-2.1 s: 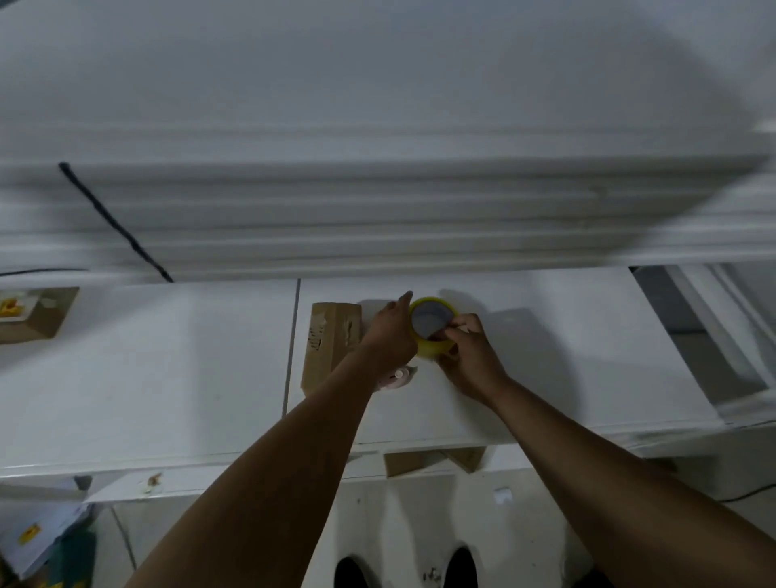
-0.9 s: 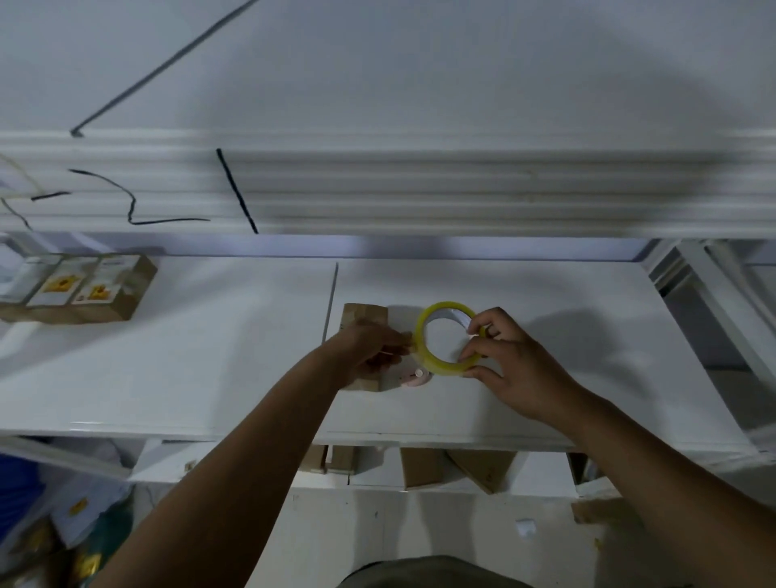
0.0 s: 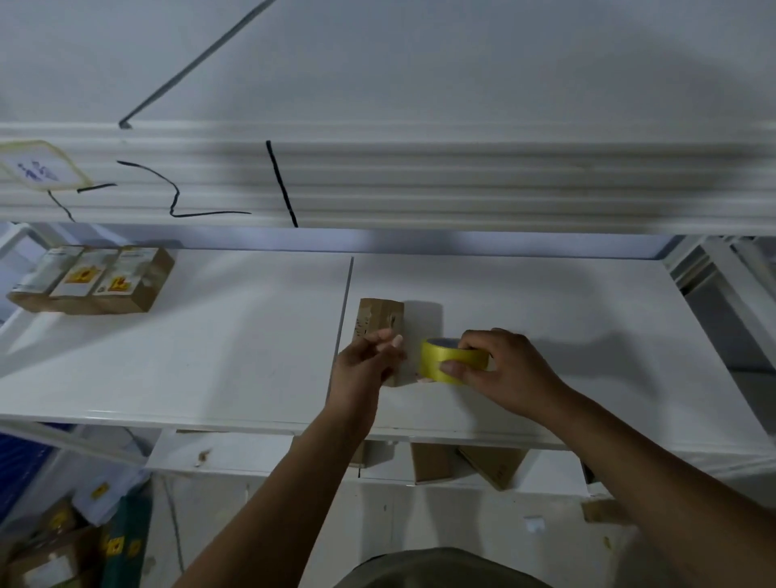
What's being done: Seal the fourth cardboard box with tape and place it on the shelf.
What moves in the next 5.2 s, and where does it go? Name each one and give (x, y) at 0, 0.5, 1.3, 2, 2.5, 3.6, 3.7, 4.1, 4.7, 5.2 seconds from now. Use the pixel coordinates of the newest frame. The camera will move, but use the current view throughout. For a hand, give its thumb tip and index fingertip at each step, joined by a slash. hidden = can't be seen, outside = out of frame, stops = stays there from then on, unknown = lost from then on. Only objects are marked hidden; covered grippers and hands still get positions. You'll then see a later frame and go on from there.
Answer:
brown cardboard box with torn white label: (380, 337) (380, 337) (383, 340) (401, 346) (379, 343) (373, 350) (373, 350) (373, 349) (359, 353) (392, 347)
yellow roll of clear tape: (452, 360) (431, 334) (432, 334) (486, 351) (473, 326) (453, 332) stops
small pink box cutter: (424, 379) (424, 379) (424, 379) (424, 379) (424, 379) (435, 367) (421, 355) (407, 345) (417, 393) (420, 407)
left hand: (398, 343)/(396, 341) (346, 303)/(335, 301) (387, 308)/(371, 338) (380, 319)/(398, 332) (375, 317)/(361, 312) (369, 324)/(356, 327) (368, 324)/(356, 327) (369, 325)/(357, 328) (348, 323)/(345, 326) (349, 342)/(366, 320)
right hand: (446, 366)/(467, 369) (391, 303)/(440, 313) (383, 309)/(422, 317) (449, 322)/(492, 330) (460, 349)/(485, 341) (426, 364)/(435, 371) (416, 352)/(423, 366) (404, 342)/(416, 364) (414, 359)/(438, 372) (420, 324)/(394, 335)

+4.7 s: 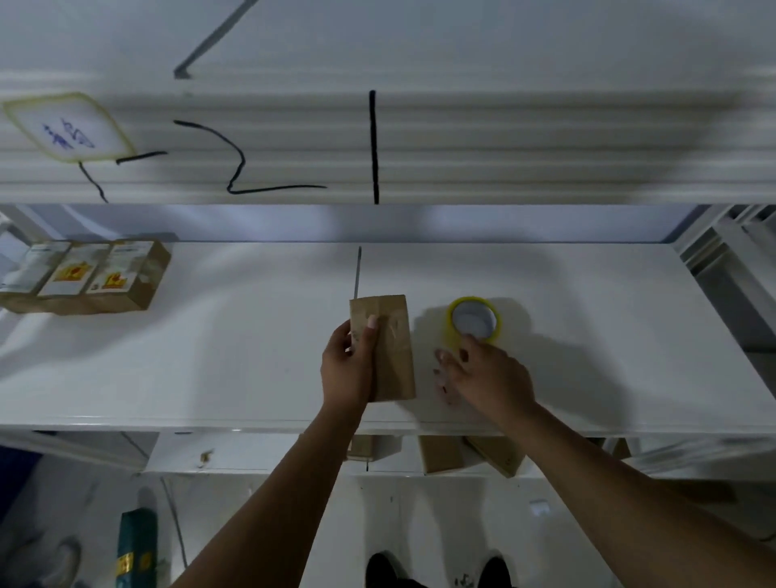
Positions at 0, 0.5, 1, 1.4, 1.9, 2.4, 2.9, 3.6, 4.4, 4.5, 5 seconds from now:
brown cardboard box with torn white label: (383, 347) (420, 338) (429, 343) (385, 348) (380, 345) (380, 345) (380, 345) (380, 345) (382, 346) (385, 347) (396, 336)
yellow roll of clear tape: (473, 323) (473, 323) (473, 323) (473, 323) (473, 323) (473, 323) (493, 325) (467, 326) (450, 329) (450, 329) (470, 338)
small pink box cutter: (444, 386) (450, 400) (450, 400) (450, 400) (455, 385) (502, 380) stops
left hand: (371, 315)/(364, 319) (373, 336)/(390, 312) (416, 320)/(421, 319) (377, 321)/(368, 347) (444, 346)/(436, 340) (433, 342)/(436, 328) (429, 354)/(441, 324) (346, 321)/(330, 313) (346, 323)/(352, 349) (374, 319)/(368, 356) (364, 313)/(379, 319)
right hand: (438, 350)/(462, 364) (445, 314)/(419, 326) (438, 307)/(426, 328) (437, 373)/(466, 372) (439, 390)/(460, 386) (492, 388)/(506, 384) (503, 355)/(500, 333) (417, 317)/(461, 319) (399, 320)/(441, 315) (401, 321)/(442, 315) (447, 307)/(480, 323)

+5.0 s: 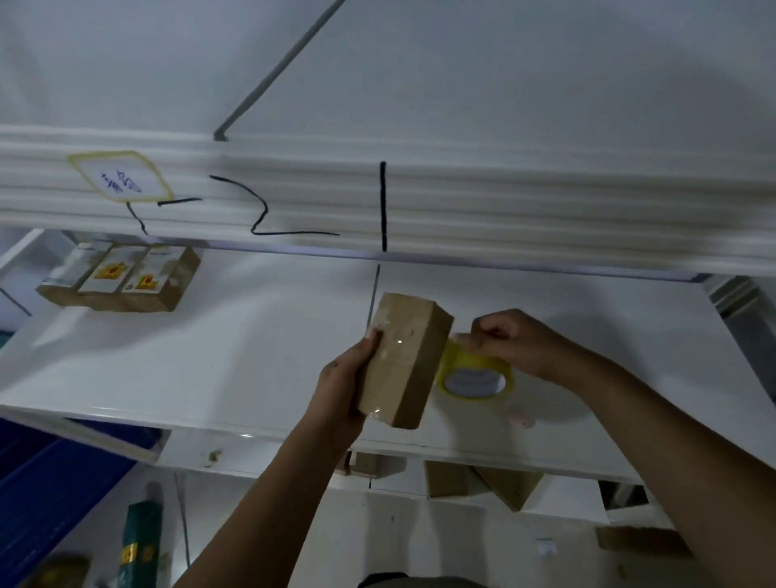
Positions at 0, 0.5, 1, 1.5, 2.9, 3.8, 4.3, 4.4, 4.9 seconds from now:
brown cardboard box with torn white label: (404, 360) (420, 358) (419, 392) (450, 384) (421, 371) (423, 368) (404, 361) (408, 360) (423, 361)
yellow roll of clear tape: (475, 371) (482, 374) (498, 395) (535, 402) (481, 381) (501, 378) (491, 361) (498, 350) (502, 347)
left hand: (374, 334)/(390, 341) (416, 332)/(397, 328) (419, 362)/(434, 370) (420, 346)/(453, 356) (443, 338)/(423, 345) (413, 329)/(426, 347) (380, 332)/(402, 344) (394, 326)/(399, 347) (425, 326)/(417, 353)
right hand: (456, 336)/(489, 354) (447, 333)/(504, 353) (482, 366)/(525, 383) (472, 358)/(517, 370) (459, 345)/(467, 370) (460, 343)/(502, 364) (477, 348)/(512, 362) (486, 349)/(500, 355) (497, 380)/(503, 360)

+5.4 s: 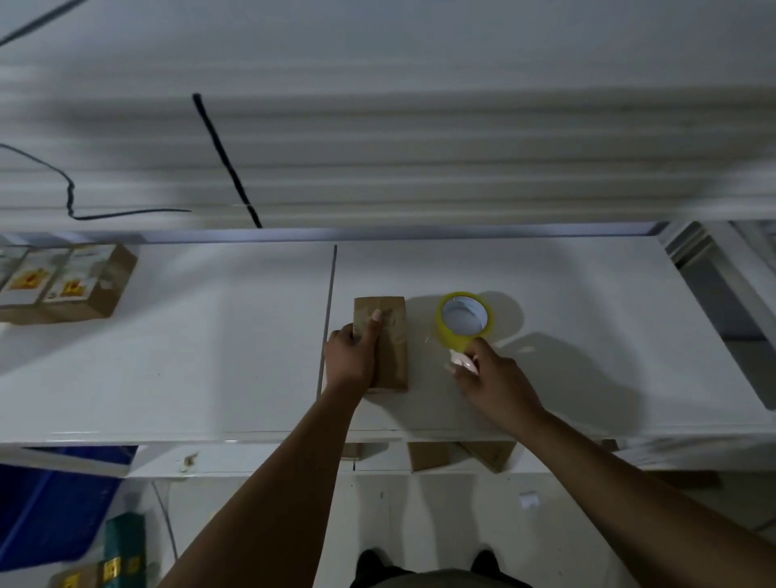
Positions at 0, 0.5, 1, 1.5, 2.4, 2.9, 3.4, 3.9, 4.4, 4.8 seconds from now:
brown cardboard box with torn white label: (382, 343) (378, 340) (370, 347) (329, 357) (329, 362) (327, 359) (305, 356) (333, 372) (419, 356) (439, 368)
yellow roll of clear tape: (463, 320) (463, 320) (436, 323) (432, 326) (389, 340) (389, 340) (389, 340) (409, 346) hidden hidden
small pink box cutter: (463, 361) (427, 382) (430, 379) (433, 376) (406, 364) (370, 379) (412, 383) stops
left hand: (381, 308)/(379, 337) (370, 307)/(378, 336) (362, 315)/(346, 319) (313, 328)/(304, 339) (317, 328)/(312, 339) (314, 330)/(313, 340) (279, 332)/(301, 347) (313, 339)/(321, 341) (366, 342)/(388, 323) (425, 324)/(419, 327)
right hand: (449, 365)/(471, 366) (423, 388)/(437, 389) (417, 335)/(424, 317) (437, 362)/(411, 318) (391, 360)/(404, 369) (373, 384)/(373, 376) (405, 376)/(425, 353) (418, 348)/(428, 331) (449, 323)/(419, 330) (454, 322)/(441, 326)

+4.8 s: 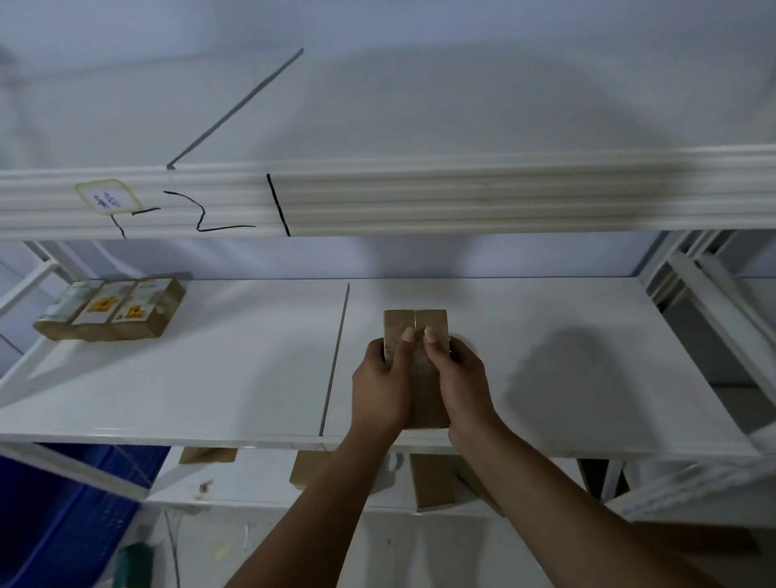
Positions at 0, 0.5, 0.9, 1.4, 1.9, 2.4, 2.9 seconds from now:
brown cardboard box with torn white label: (418, 366) (425, 372) (318, 381) (181, 398) (141, 350) (159, 302) (174, 304)
left hand: (406, 329)/(406, 336) (431, 377)/(393, 345) (271, 381)/(316, 375) (142, 416)/(158, 398) (111, 367)/(126, 359) (148, 329)/(141, 307) (144, 320)/(151, 311)
right hand: (429, 327)/(421, 334) (419, 350)/(441, 345) (336, 391)/(340, 362) (190, 416)/(208, 371) (154, 365)/(164, 338) (161, 314)/(185, 303) (178, 313)/(196, 304)

